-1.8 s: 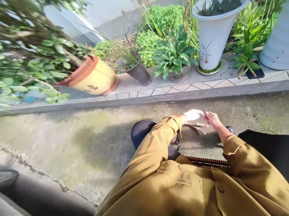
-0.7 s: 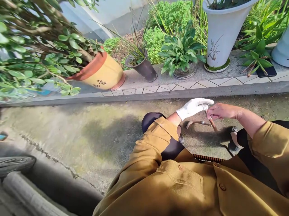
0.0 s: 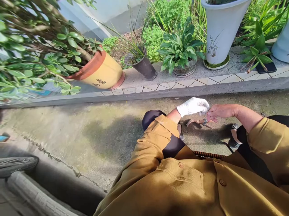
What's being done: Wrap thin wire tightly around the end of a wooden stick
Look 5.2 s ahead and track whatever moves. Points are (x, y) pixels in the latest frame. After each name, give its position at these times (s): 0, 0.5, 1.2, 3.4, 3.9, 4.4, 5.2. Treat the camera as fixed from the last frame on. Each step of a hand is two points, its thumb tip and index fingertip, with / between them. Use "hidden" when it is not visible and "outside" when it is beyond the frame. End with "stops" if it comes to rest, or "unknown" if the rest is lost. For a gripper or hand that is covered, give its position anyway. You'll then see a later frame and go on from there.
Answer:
straight wooden stick with wire wrapping: (203, 121) (214, 117) (214, 113) (219, 122) (224, 125) (213, 121) (218, 127)
thin metal wire: (207, 112) (211, 91) (212, 90) (210, 93) (204, 102) (202, 107) (202, 111)
white work glove: (193, 106) (194, 105) (198, 105) (199, 113) (170, 146) (197, 134) (197, 132)
left hand: (207, 111)/(209, 108) (201, 91)/(206, 93) (204, 94)/(207, 88) unknown
right hand: (204, 117)/(209, 123) (205, 95)/(208, 99) (209, 89)/(212, 99) (209, 96)/(216, 103) (206, 108)/(206, 111) (203, 108)/(205, 114) (203, 114)/(203, 118)

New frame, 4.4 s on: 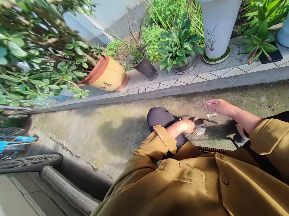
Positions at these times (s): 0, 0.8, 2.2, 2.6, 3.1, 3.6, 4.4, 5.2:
straight wooden stick with wire wrapping: (213, 115) (218, 121) (212, 120) (208, 114) (206, 114) (206, 115) (208, 114) (209, 112)
thin metal wire: (202, 101) (202, 105) (203, 112) (201, 100) (199, 98) (203, 99) (202, 101) (201, 101)
left hand: (203, 118)/(197, 116) (200, 104)/(199, 104) (199, 110)/(198, 111) (197, 100)/(197, 102) (194, 97)/(196, 99) (201, 102)/(201, 106) (201, 102)/(202, 102) (200, 103)/(199, 105)
right hand: (203, 103)/(206, 108) (204, 109)/(204, 113) (204, 112)/(205, 116) (201, 104)/(205, 103) (199, 104)/(204, 103) (200, 99)/(201, 100) (202, 101)/(202, 103) (202, 101)/(201, 103)

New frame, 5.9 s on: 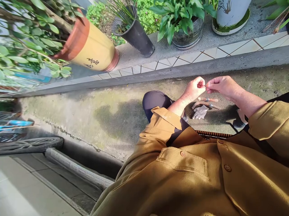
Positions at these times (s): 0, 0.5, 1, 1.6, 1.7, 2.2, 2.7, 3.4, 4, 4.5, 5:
straight wooden stick with wire wrapping: (208, 100) (211, 101) (215, 104) (209, 97) (208, 98) (209, 102) (215, 105) (215, 102) (215, 99) (217, 101) (216, 101)
thin metal wire: (205, 87) (207, 88) (211, 93) (208, 89) (208, 89) (208, 86) (212, 88) stops
left hand: (203, 88)/(202, 87) (204, 87)/(204, 89) (208, 91)/(209, 93) (207, 87)/(206, 89) (208, 87)/(206, 89) (206, 84)/(206, 87) (209, 88)/(208, 92) (205, 88)/(206, 91) (203, 87)/(207, 89) (203, 89)/(207, 91) (206, 90)/(208, 87)
right hand: (204, 87)/(207, 87) (207, 88)/(208, 88) (209, 97)/(210, 95) (208, 89)/(208, 90) (207, 89)/(208, 89) (205, 87)/(209, 87) (206, 91)/(212, 89) (211, 90)/(209, 90) (212, 87)/(209, 89) (213, 90)/(207, 91) (212, 89)/(210, 91)

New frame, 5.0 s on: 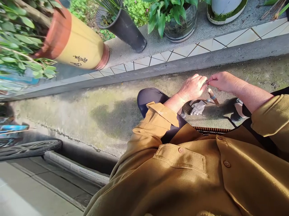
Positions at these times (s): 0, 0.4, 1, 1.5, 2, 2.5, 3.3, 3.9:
thin metal wire: (207, 82) (209, 84) (206, 87) (206, 88) (205, 86) (204, 87) (204, 90) (208, 88)
left hand: (202, 85)/(205, 82) (204, 86)/(205, 87) (198, 88)/(201, 92) (198, 88)/(197, 94) (198, 87)/(202, 89) (201, 88)/(201, 92) (204, 90)/(200, 92) (202, 84)/(203, 90)
right hand: (209, 84)/(206, 86) (208, 86)/(208, 89) (208, 87)/(205, 91) (209, 88)/(205, 92) (208, 87)/(206, 90) (206, 87)/(206, 90) (211, 91)/(207, 92) (209, 87)/(207, 91)

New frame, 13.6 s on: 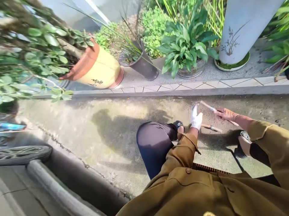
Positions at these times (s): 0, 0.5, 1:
straight wooden stick with wire wrapping: (219, 113) (248, 116) (239, 116)
thin metal wire: hidden (228, 114) (220, 109)
white work glove: (196, 118) (202, 123) (194, 121)
left hand: (205, 113)/(203, 104) (223, 124)/(231, 120) (217, 124)/(214, 123)
right hand: (212, 112)/(213, 115) (237, 112)/(230, 112) (235, 110)/(226, 111)

